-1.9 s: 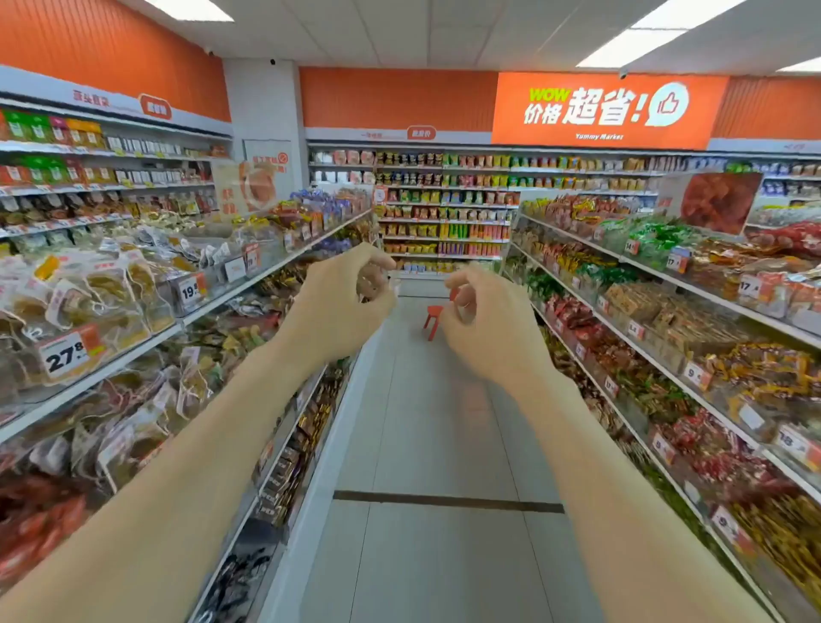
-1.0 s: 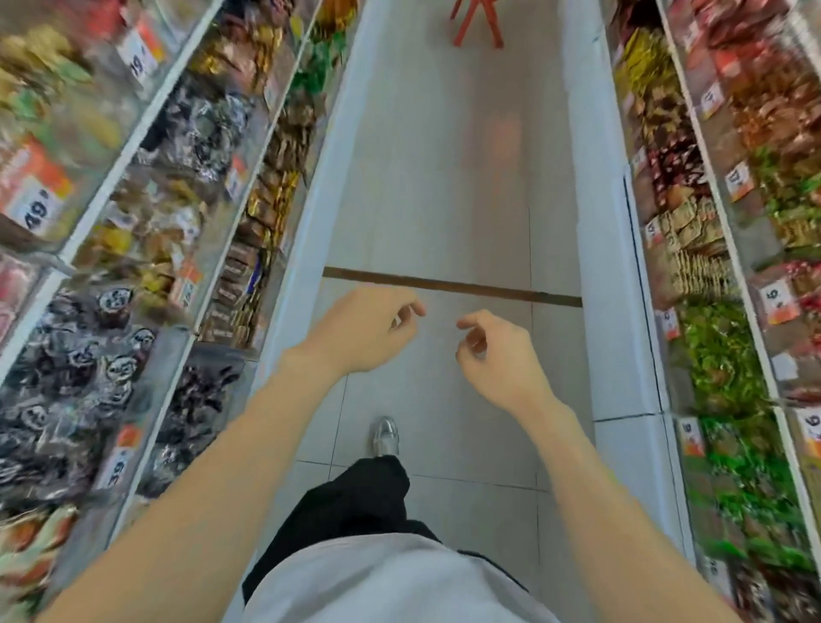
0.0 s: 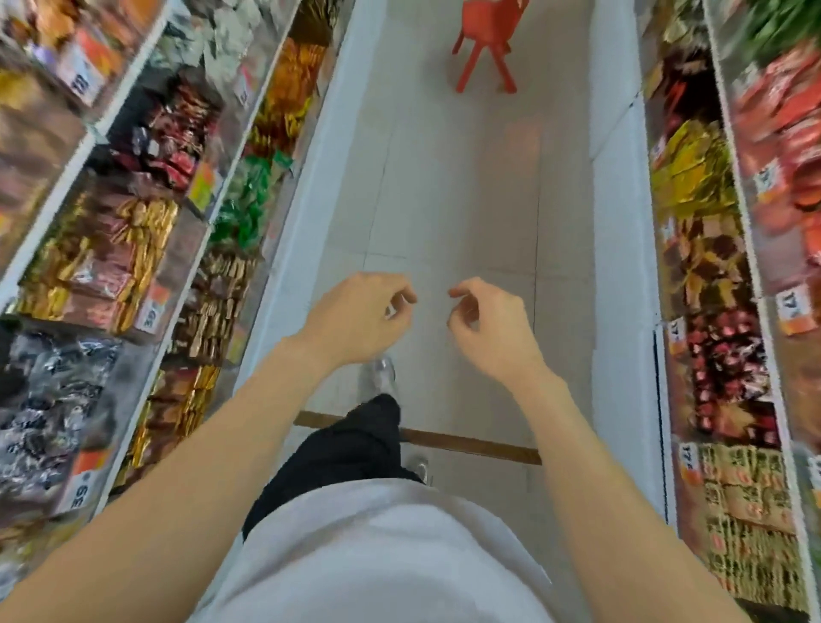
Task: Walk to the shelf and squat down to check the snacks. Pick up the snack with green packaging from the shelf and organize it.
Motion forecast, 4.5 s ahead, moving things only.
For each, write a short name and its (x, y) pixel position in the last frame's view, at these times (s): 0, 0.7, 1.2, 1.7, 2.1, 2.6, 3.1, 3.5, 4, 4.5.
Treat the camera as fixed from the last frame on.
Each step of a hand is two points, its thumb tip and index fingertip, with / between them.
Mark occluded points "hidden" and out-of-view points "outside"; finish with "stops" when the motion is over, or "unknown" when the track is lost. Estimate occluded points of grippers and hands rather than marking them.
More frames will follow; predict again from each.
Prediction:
left hand: (407, 305)/(415, 305) outside outside outside outside outside outside outside outside outside
right hand: (460, 312)/(452, 297) (531, 16)/(526, 12) outside outside outside outside outside outside outside outside

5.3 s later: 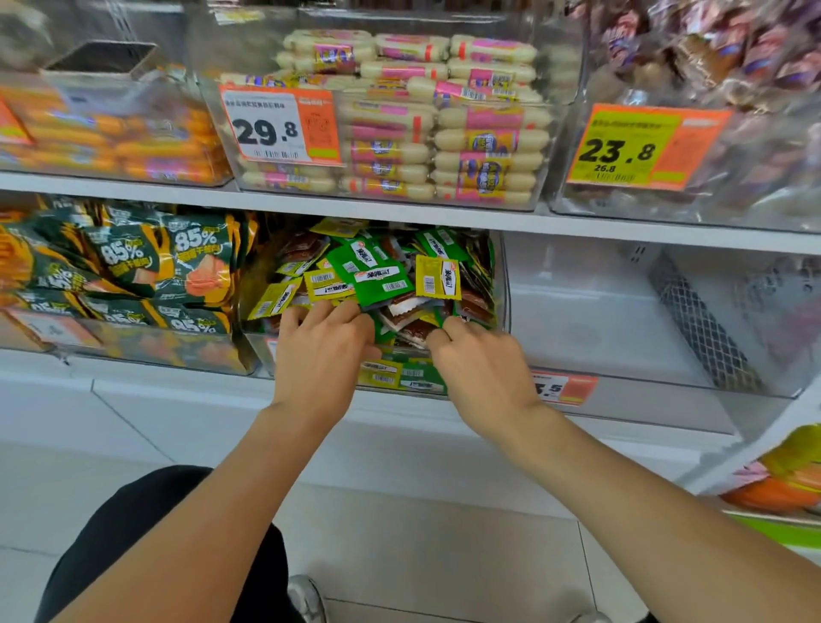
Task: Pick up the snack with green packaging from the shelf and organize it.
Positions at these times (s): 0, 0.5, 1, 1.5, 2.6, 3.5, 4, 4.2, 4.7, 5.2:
clear bin of green and yellow snacks: (380, 315) (372, 346) (370, 345) (366, 349) (372, 345) stops
clear bin with 13.5 price tag: (622, 334) (622, 334) (630, 337) (651, 364) (641, 359) stops
stack of green snack packets: (369, 272) (369, 272) (369, 272) (369, 272) (385, 308) (413, 263) (428, 279) (438, 287) (457, 289) (447, 278)
left hand: (374, 349)/(360, 344) (368, 403)/(349, 396) (448, 418)/(451, 397) (415, 419)/(456, 410) (397, 318)/(349, 290) (393, 252)/(402, 245) (413, 297)/(414, 255) (414, 289)/(433, 261) (390, 309)/(397, 255) (417, 262)/(438, 268)
right hand: (483, 394)/(454, 362) (475, 430)/(452, 414) (605, 394)/(577, 376) (638, 444)/(595, 422) (436, 283)/(453, 253) (427, 275)/(443, 243) (449, 286)/(458, 248) (459, 297)/(472, 271) (466, 298)/(473, 269) (456, 285)/(454, 261)

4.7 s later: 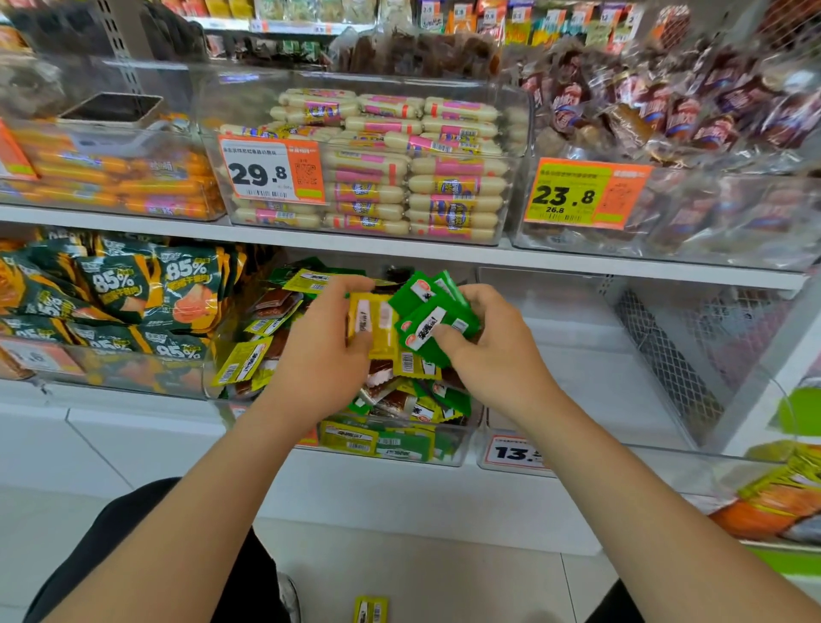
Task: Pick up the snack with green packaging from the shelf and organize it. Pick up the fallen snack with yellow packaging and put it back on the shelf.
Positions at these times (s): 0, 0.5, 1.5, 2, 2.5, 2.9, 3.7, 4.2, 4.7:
stack of green snack packets: (431, 316) (421, 305) (477, 321) (500, 341) (493, 330) (496, 326) (510, 329) stops
yellow snack packet: (371, 610) (371, 610) (371, 610) (371, 610) (371, 610) (371, 610) (371, 610) (382, 622) outside
yellow snack packet: (373, 328) (364, 327) (349, 327) stops
left hand: (368, 334)/(374, 284) (392, 289)/(412, 296) (469, 349)/(478, 332) (502, 381)/(476, 330) (500, 373)/(482, 327) (503, 369)/(483, 326) (376, 611)/(368, 600) (363, 621)/(376, 596) outside/(386, 620)
right hand: (438, 323)/(444, 297) (428, 311)/(427, 290) (474, 343)/(481, 304) (518, 350)/(514, 333) (509, 338)/(514, 316) (498, 341)/(520, 320) (449, 579)/(457, 586) (428, 581)/(421, 584) (459, 592)/(448, 583)

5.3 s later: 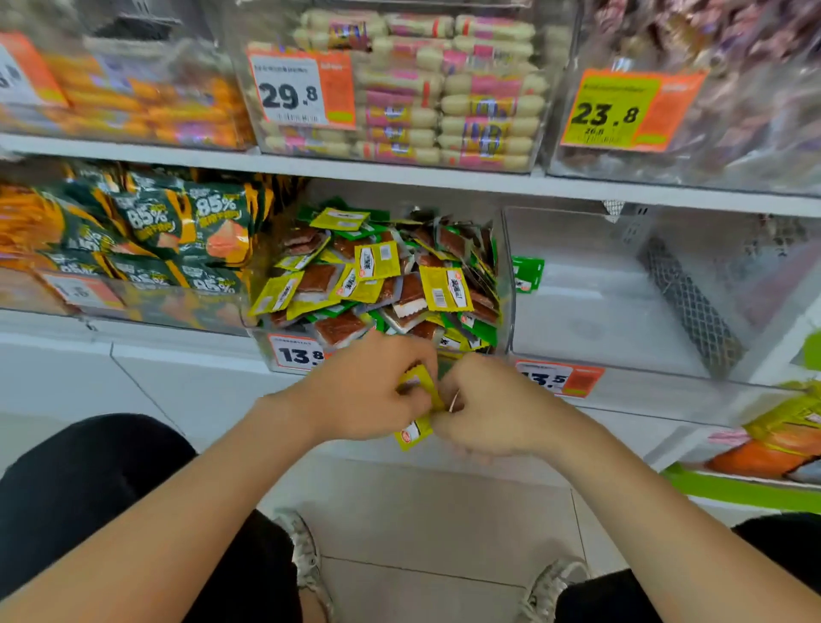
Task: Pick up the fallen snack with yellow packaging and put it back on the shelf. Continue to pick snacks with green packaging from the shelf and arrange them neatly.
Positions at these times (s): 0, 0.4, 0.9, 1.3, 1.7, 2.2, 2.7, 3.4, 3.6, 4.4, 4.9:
yellow snack packet: (417, 406) (389, 251) (376, 258) hidden hidden hidden hidden hidden hidden hidden hidden
small bunch of green snack packets: hidden hidden hidden hidden hidden (375, 236) (436, 205) (470, 239) (501, 241) (513, 276) (512, 254)
left hand: (423, 392)/(430, 388) (386, 233)/(380, 228) (344, 243)/(345, 226) (331, 273)/(348, 246) (310, 302)/(346, 255) (323, 306)/(346, 251) (373, 240)/(367, 238) (459, 269)/(476, 231) (469, 266)/(494, 233) (533, 295)/(500, 257) (515, 261)/(495, 244)
right hand: (444, 414)/(452, 427) (433, 259)/(426, 235) (405, 271)/(401, 238) (349, 329)/(336, 301) (351, 315)/(340, 289) (382, 244)/(381, 260) (432, 230)/(433, 254) (465, 273)/(476, 213) (498, 253)/(507, 216) (540, 282)/(530, 274) (525, 260)/(528, 270)

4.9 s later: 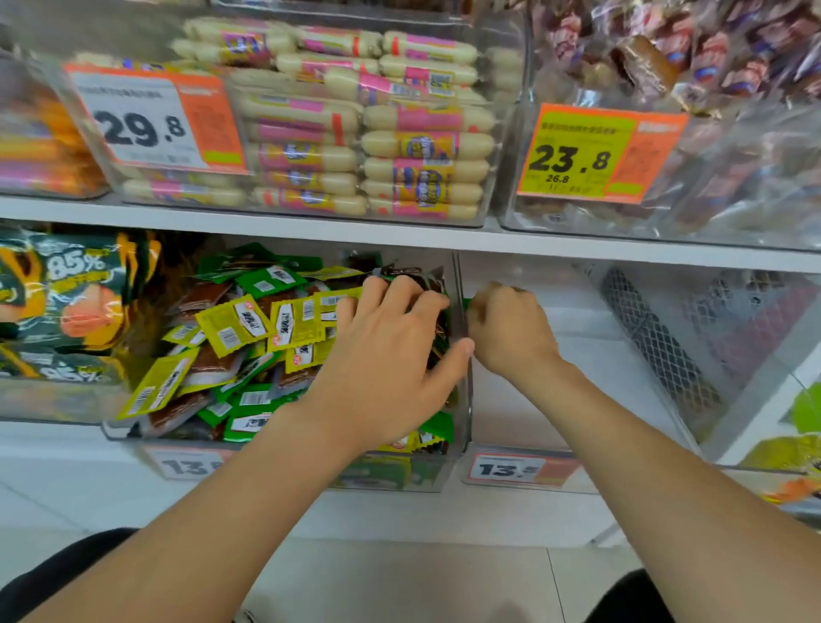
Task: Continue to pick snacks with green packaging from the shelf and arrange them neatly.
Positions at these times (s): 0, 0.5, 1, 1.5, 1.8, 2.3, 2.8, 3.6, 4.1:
small bunch of green snack packets: (467, 308) (477, 335) stops
handful of green snack packets: hidden hidden hidden hidden (270, 299) (289, 331) (346, 299) (297, 297) (208, 314)
left hand: (468, 340)/(443, 310) (227, 301)/(216, 287) (242, 294)/(239, 280) (227, 303)/(255, 259) (227, 295)/(248, 251) (255, 315)/(269, 268) (296, 360)/(281, 308) (248, 300)/(285, 278) (191, 310)/(211, 278)
right hand: (482, 315)/(486, 328) (305, 332)/(300, 307) (259, 279)/(285, 257) (246, 292)/(285, 283) (254, 302)/(284, 263) (300, 317)/(277, 265) (334, 300)/(361, 328) (307, 293)/(301, 291) (238, 379)/(326, 322)

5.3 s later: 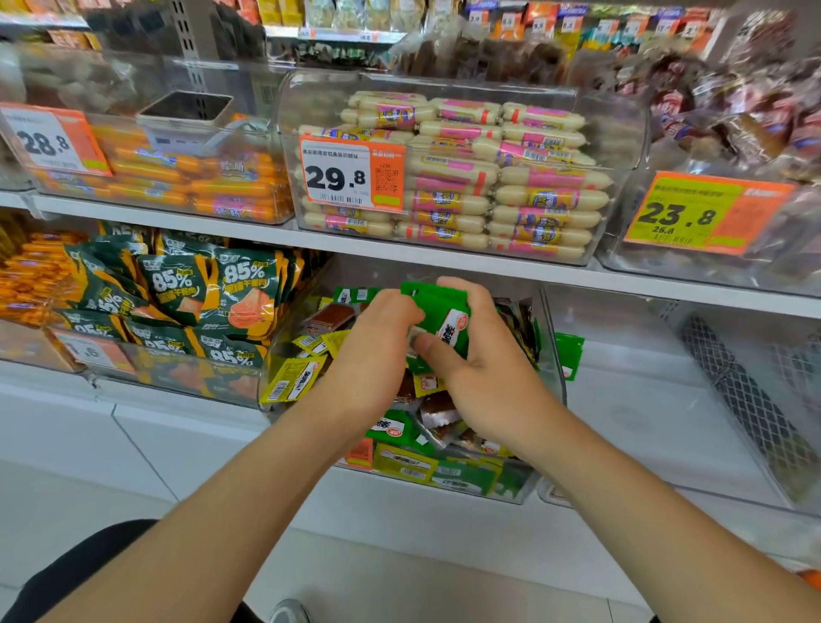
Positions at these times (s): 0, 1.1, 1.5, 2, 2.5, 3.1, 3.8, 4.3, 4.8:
handful of green snack packets: (436, 324) (557, 375) (558, 367) (561, 366) (558, 363) (568, 390) (568, 380) stops
left hand: (417, 315)/(424, 312) (583, 380)/(554, 343) (579, 382)/(557, 339) (581, 379)/(555, 341) (588, 377)/(557, 338) (436, 338)/(439, 315) (363, 299)/(359, 294) (371, 324)/(376, 292) (377, 306)/(366, 327)
right hand: (415, 333)/(432, 282) (572, 390)/(562, 360) (567, 385)/(575, 352) (563, 394)/(571, 359) (566, 389)/(587, 350) (579, 375)/(564, 367) (419, 317)/(420, 290) (409, 321)/(411, 293) (432, 312)/(425, 300)

